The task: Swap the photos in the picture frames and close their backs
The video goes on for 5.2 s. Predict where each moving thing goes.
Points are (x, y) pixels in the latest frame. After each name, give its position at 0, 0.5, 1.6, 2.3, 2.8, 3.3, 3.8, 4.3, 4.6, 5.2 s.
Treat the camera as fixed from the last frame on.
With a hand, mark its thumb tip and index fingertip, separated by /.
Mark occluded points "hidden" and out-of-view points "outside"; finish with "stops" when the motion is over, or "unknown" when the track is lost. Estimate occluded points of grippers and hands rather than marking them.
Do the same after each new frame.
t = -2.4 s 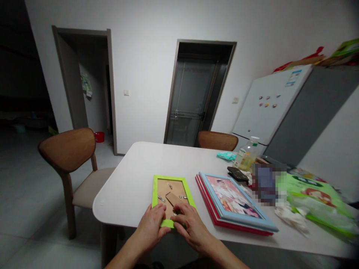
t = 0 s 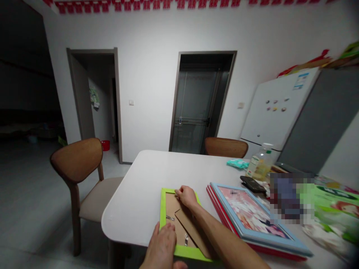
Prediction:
lime green picture frame: (185, 223) (208, 209) (272, 210) (201, 168) (212, 185) (212, 185) (212, 185) (191, 174) (194, 178) (214, 234)
brown backing board of green frame: (185, 222) (187, 202) hidden hidden hidden hidden hidden hidden hidden (206, 229)
photo of woman in yellow dress: hidden hidden (253, 206) (187, 172) (186, 173) (186, 173) (186, 173) (186, 173) (186, 177) hidden
light blue picture frame: (252, 215) (252, 215) (259, 224) (188, 181) (187, 174) stops
red picture frame: (248, 227) (248, 227) (265, 238) (195, 188) (196, 194) stops
left hand: outside/(180, 232) (188, 234)/(188, 221) (247, 241)/(236, 213) (172, 192)/(171, 178) (175, 203)/(175, 192) (207, 170)/(186, 147) (174, 146)/(186, 167) (178, 176)/(183, 192) (186, 185)/(188, 187) outside/(224, 251)
right hand: (177, 189)/(178, 193) (202, 212)/(191, 212) (272, 214)/(265, 215) (202, 176)/(202, 175) (205, 200)/(204, 189) (205, 169)/(207, 147) (206, 148)/(202, 167) (187, 187)/(186, 182) (188, 197)/(185, 189) (229, 228)/(215, 216)

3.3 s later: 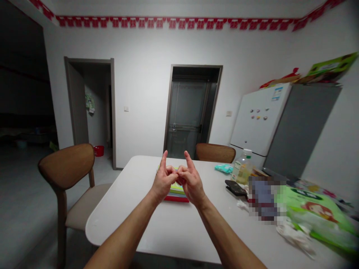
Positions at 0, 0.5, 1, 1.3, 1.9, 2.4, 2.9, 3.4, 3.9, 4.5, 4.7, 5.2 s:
lime green picture frame: (176, 186) (176, 186) (172, 177) (172, 181) (181, 228) (181, 227) (177, 223) stops
brown backing board of green frame: hidden hidden hidden hidden (181, 226) (180, 225) (176, 221) stops
left hand: (181, 173)/(166, 152) (156, 152)/(166, 170) (162, 179)/(166, 195) (169, 188)/(171, 190) (189, 264)/(194, 246) (196, 260)/(197, 247) (174, 252)/(174, 230) (169, 253)/(165, 242) (171, 264)/(164, 247) (171, 261)/(164, 246) (169, 259)/(162, 244) (167, 260)/(162, 244)
right hand: (180, 172)/(185, 152) (184, 153)/(180, 170) (171, 191)/(171, 185) (171, 199)/(169, 192) (200, 225)/(191, 216) (197, 225)/(192, 217) (193, 223)/(188, 216) (164, 219)/(163, 220) (167, 208)/(167, 212) (171, 205)/(168, 202) (176, 229)/(169, 226) (177, 228)/(175, 222)

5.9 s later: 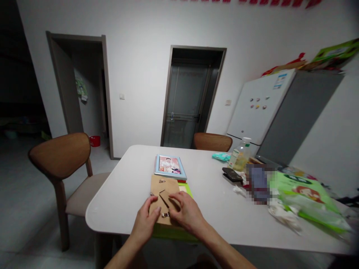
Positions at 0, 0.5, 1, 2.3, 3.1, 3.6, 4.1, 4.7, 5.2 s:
lime green picture frame: (177, 211) (177, 209) (183, 209) (185, 215) (186, 212) (186, 212) (186, 212) (182, 212) (182, 210)
brown backing board of green frame: (165, 199) (133, 203) stops
photo of woman in yellow dress: hidden (177, 208) (180, 204) (156, 208) (160, 188) (189, 209) (186, 207) (182, 210) (182, 209)
left hand: (159, 208)/(158, 198) (122, 210)/(122, 202) (178, 223)/(177, 202) (146, 226)/(149, 211) (152, 194)/(155, 190) (173, 232)/(173, 211) (178, 242)/(180, 223) (164, 244)/(168, 221) (121, 232)/(127, 213)
right hand: (172, 208)/(169, 197) (193, 206)/(192, 195) (194, 202)/(194, 187) (200, 205)/(199, 199) (176, 198)/(170, 198) (195, 200)/(187, 191) (193, 197)/(188, 191) (188, 198)/(190, 195) (136, 225)/(138, 211)

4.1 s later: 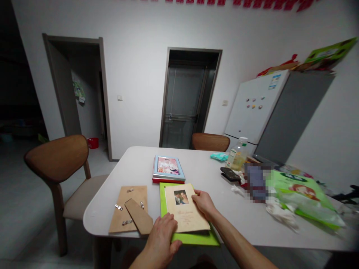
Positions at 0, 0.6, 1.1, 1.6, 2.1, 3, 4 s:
lime green picture frame: (185, 213) (181, 213) (181, 211) (181, 211) (180, 211) (178, 210) (177, 210)
brown backing board of green frame: (131, 208) (131, 208) (130, 207) (176, 209) (180, 210) (177, 209) (176, 209)
left hand: (177, 244)/(179, 224) (163, 246)/(166, 222) (120, 235)/(125, 215) (178, 236)/(177, 220) (181, 246)/(177, 222) (173, 243)/(173, 223) (171, 244)/(171, 225)
right hand: (192, 197)/(187, 192) (186, 199)/(189, 196) (135, 228)/(136, 213) (195, 224)/(185, 212) (194, 225)/(187, 214) (183, 237)/(177, 232) (188, 204)/(187, 206)

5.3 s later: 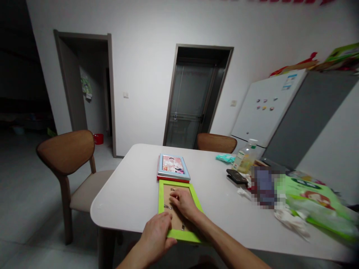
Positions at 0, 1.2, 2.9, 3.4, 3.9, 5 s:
lime green picture frame: (181, 210) (189, 197) (205, 215) (229, 206) (233, 208) (233, 208)
brown backing board of green frame: (180, 208) (187, 195) hidden hidden hidden hidden
photo of woman in yellow dress: hidden hidden (205, 214) (229, 205) (233, 207) (233, 207)
light blue picture frame: (173, 166) (173, 166) (173, 166) (173, 166) (172, 170) (178, 215)
left hand: (174, 241)/(174, 219) (185, 228)/(186, 210) (202, 255)/(189, 212) (215, 221)/(204, 199) (172, 178)/(171, 178) (180, 253)/(189, 233)

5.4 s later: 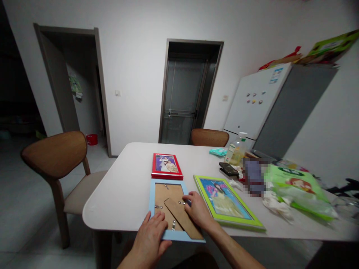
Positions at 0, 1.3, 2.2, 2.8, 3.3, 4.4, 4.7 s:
brown backing board of blue frame: (173, 208) (171, 207) (171, 207) (171, 203) (138, 198) (123, 200) (123, 200)
pink photo of person in white: hidden hidden hidden hidden (173, 205) (147, 199) (149, 206)
left hand: (168, 241)/(170, 227) (167, 242)/(168, 231) (166, 242)/(168, 222) (165, 222)/(160, 203) (128, 197)/(125, 189) (137, 199)/(136, 192) (134, 216)/(134, 210)
right hand: (187, 203)/(183, 197) (157, 204)/(156, 205) (166, 186)/(165, 186) (175, 204)/(171, 199) (182, 198)/(182, 189) (193, 198)/(193, 188) (193, 201)/(192, 194)

